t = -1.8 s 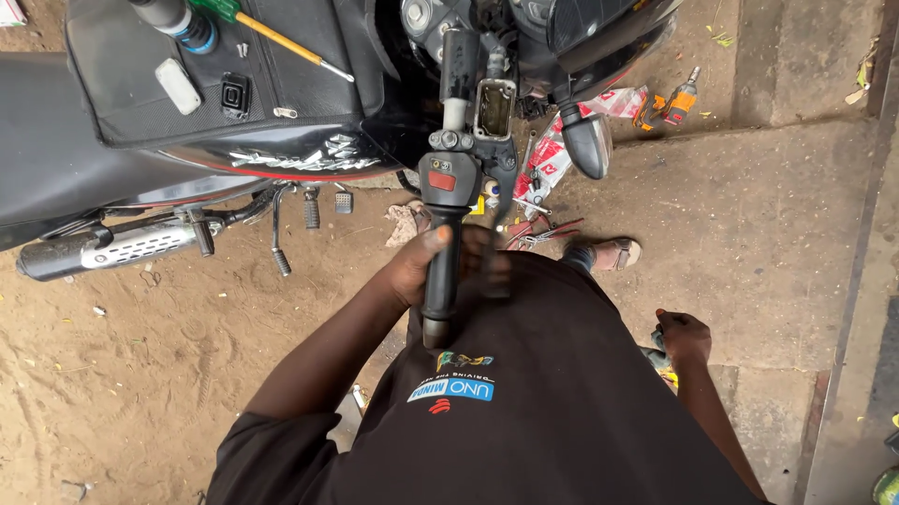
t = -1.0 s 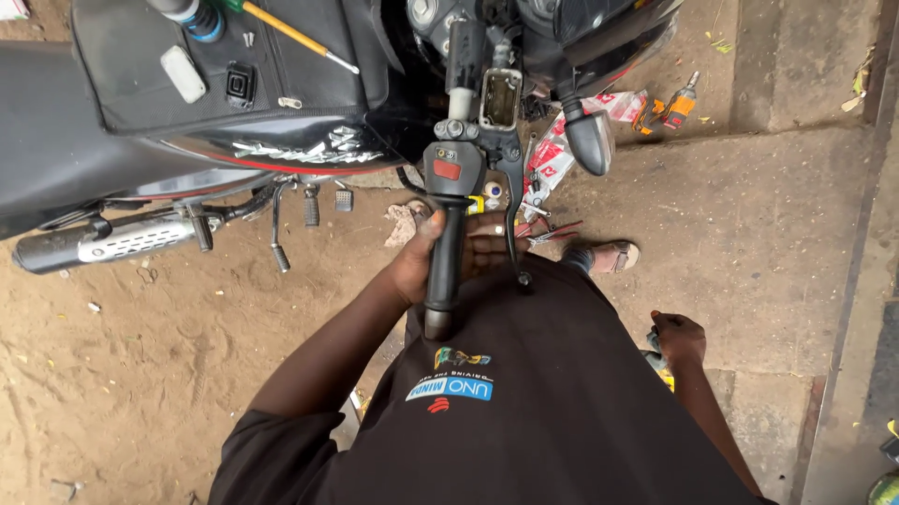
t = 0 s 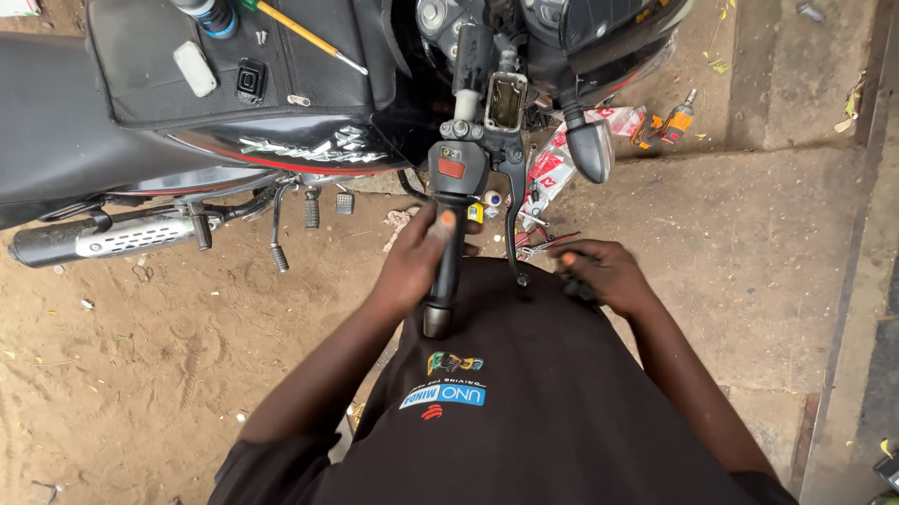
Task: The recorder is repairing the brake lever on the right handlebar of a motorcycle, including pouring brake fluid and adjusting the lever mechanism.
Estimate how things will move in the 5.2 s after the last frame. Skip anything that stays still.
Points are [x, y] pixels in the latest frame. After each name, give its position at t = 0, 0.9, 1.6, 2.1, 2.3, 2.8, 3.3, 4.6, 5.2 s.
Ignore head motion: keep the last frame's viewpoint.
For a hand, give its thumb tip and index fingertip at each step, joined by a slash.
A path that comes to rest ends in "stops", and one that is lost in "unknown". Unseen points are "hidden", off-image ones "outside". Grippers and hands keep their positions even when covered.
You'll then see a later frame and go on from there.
black brake lever: [511, 220] [492, 214] [499, 214] [501, 215] [488, 212] [485, 215] [480, 212] [502, 214] [480, 208]
small dark rag: [579, 288] [517, 273] [531, 272] [535, 267] [507, 266] [507, 265] [501, 265] [533, 265] [499, 262]
left hand: [450, 214]/[470, 205] [458, 258]/[424, 208] stops
right hand: [566, 258]/[557, 257] [494, 253]/[499, 253] [505, 257]/[505, 251] [508, 249]/[504, 244] [490, 243]/[488, 240] [486, 243]/[485, 239] [482, 237]/[477, 233] [502, 246]/[500, 239] [480, 239]/[476, 239]

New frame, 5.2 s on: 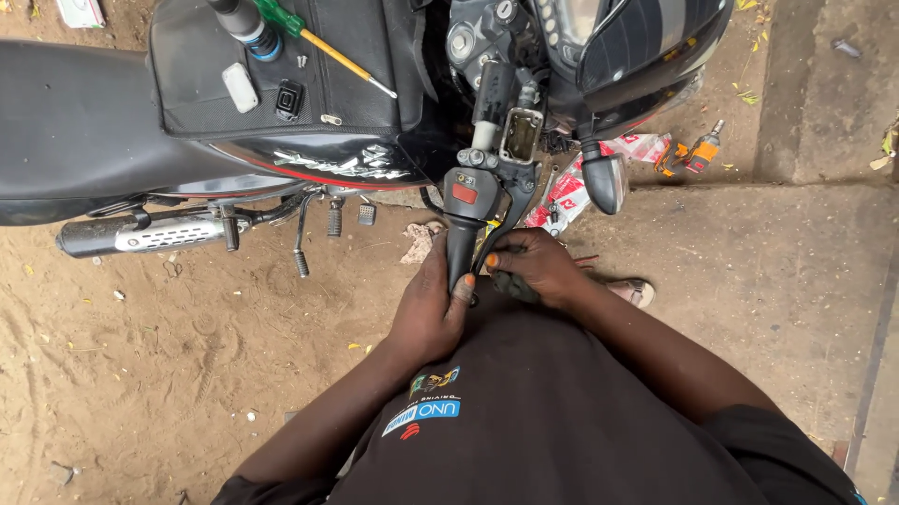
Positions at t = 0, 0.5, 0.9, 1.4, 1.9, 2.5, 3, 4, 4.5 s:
black brake lever: [497, 234] [498, 238] [494, 236] [496, 241] [500, 240] [526, 239] [517, 242] [480, 235] [477, 243]
small dark rag: [514, 286] [521, 289] [511, 284] [515, 288] [521, 291] [554, 288] [550, 285] [503, 293] [507, 287]
right hand: [496, 263]/[492, 262] [500, 264]/[496, 262] [495, 261]/[492, 256] [493, 263]/[488, 254] [499, 263]/[496, 264] [526, 268]/[523, 264] [518, 263]/[517, 260] [478, 271]/[476, 260] [482, 262]/[474, 256]

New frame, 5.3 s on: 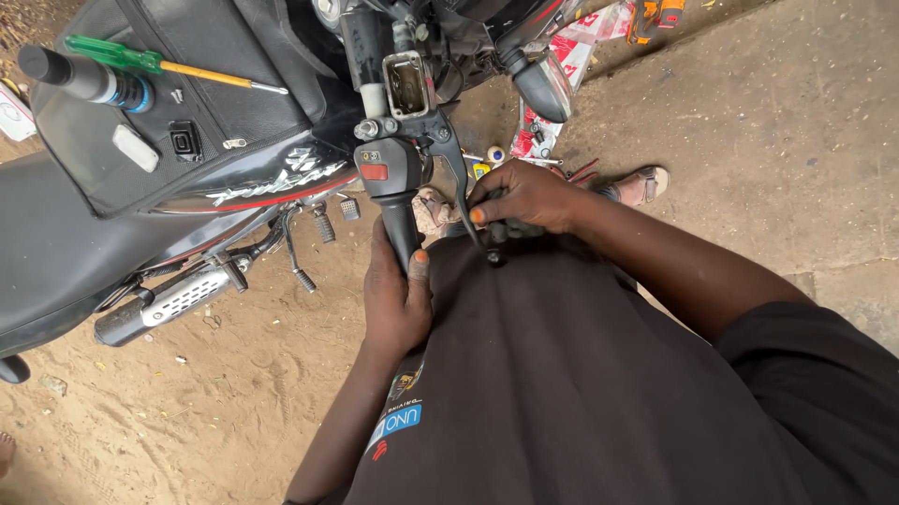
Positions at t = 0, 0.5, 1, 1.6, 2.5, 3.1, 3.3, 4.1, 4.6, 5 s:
black brake lever: [462, 199] [456, 200] [438, 203] [440, 203] [469, 190] [451, 197] [477, 189] [452, 196] [448, 193] [470, 191]
small dark rag: [515, 230] [507, 231] [481, 234] [481, 235] [510, 225] [489, 234] [524, 229] [489, 236] [483, 240] [513, 239]
right hand: [472, 220]/[467, 217] [467, 219]/[462, 218] [446, 221]/[440, 217] [448, 219]/[446, 215] [471, 212]/[473, 210] [459, 218]/[460, 215] [484, 217]/[486, 215] [458, 217]/[459, 215] [456, 231]/[457, 224] [479, 229]/[480, 220]

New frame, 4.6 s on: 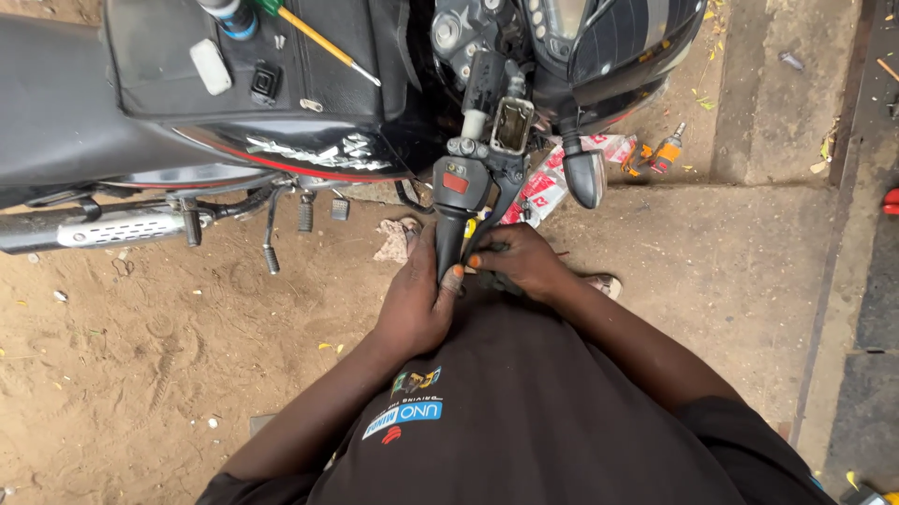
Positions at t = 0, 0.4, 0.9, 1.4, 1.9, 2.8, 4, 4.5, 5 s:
black brake lever: [482, 229] [499, 234] [506, 232] [503, 231] [500, 234] [487, 235] [488, 236] [506, 240] [508, 237]
small dark rag: [499, 282] [524, 290] [536, 286] [531, 285] [529, 285] [588, 346] [596, 373] stops
left hand: [459, 270]/[430, 220] [461, 272]/[433, 220] [458, 270]/[430, 220] [458, 271]/[430, 220] [459, 273]/[431, 221] [451, 246]/[475, 258] [454, 248]/[481, 253] [450, 246]/[495, 256] [441, 241]/[506, 256]
right hand: [478, 266]/[478, 259] [497, 271]/[497, 263] [506, 266]/[504, 259] [501, 266]/[499, 261] [500, 265]/[497, 258] [599, 308]/[595, 316] [601, 338]/[606, 349] stops

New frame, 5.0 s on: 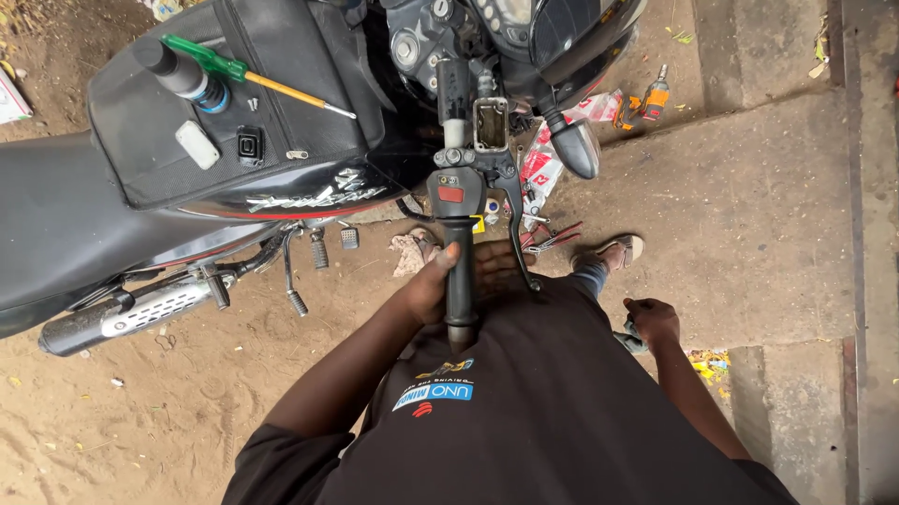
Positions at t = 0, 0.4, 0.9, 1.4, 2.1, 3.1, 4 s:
small dark rag: [631, 337] [629, 336] [621, 323] [575, 285] [545, 274] [542, 268] [549, 277]
left hand: [451, 247]/[516, 246] [459, 243]/[505, 239] [450, 248]/[516, 244] [455, 243]/[488, 231] [459, 253]/[448, 235] stops
right hand: [625, 301]/[631, 309] [624, 300]/[631, 308] [615, 287]/[622, 293] [554, 260]/[549, 257] [512, 249]/[508, 249] [512, 251]/[505, 246] [516, 260]/[514, 257]

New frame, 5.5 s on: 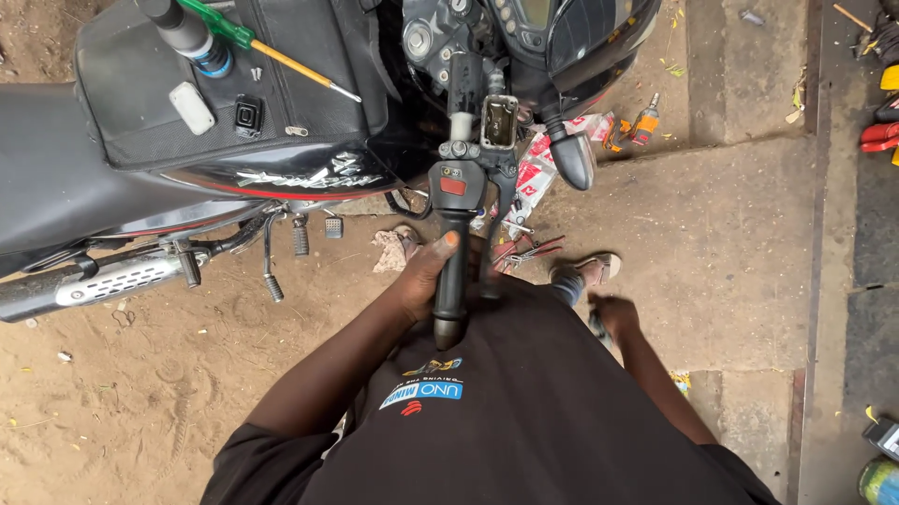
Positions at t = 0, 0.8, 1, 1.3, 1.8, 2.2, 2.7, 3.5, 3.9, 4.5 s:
black brake lever: [493, 229] [488, 224] [518, 226] [512, 227] [519, 228] [494, 227] [490, 229] [502, 227] stops
small dark rag: [598, 327] [607, 337] stops
left hand: [447, 235]/[493, 251] [461, 233]/[482, 239] [456, 230]/[508, 236] [459, 233]/[506, 239] [454, 230]/[518, 237] [465, 231]/[480, 232] [457, 235]/[490, 240] [461, 230]/[488, 241] [453, 231]/[498, 245] [456, 234]/[504, 243]
right hand: [589, 292]/[589, 304] [599, 302]/[602, 314] stops

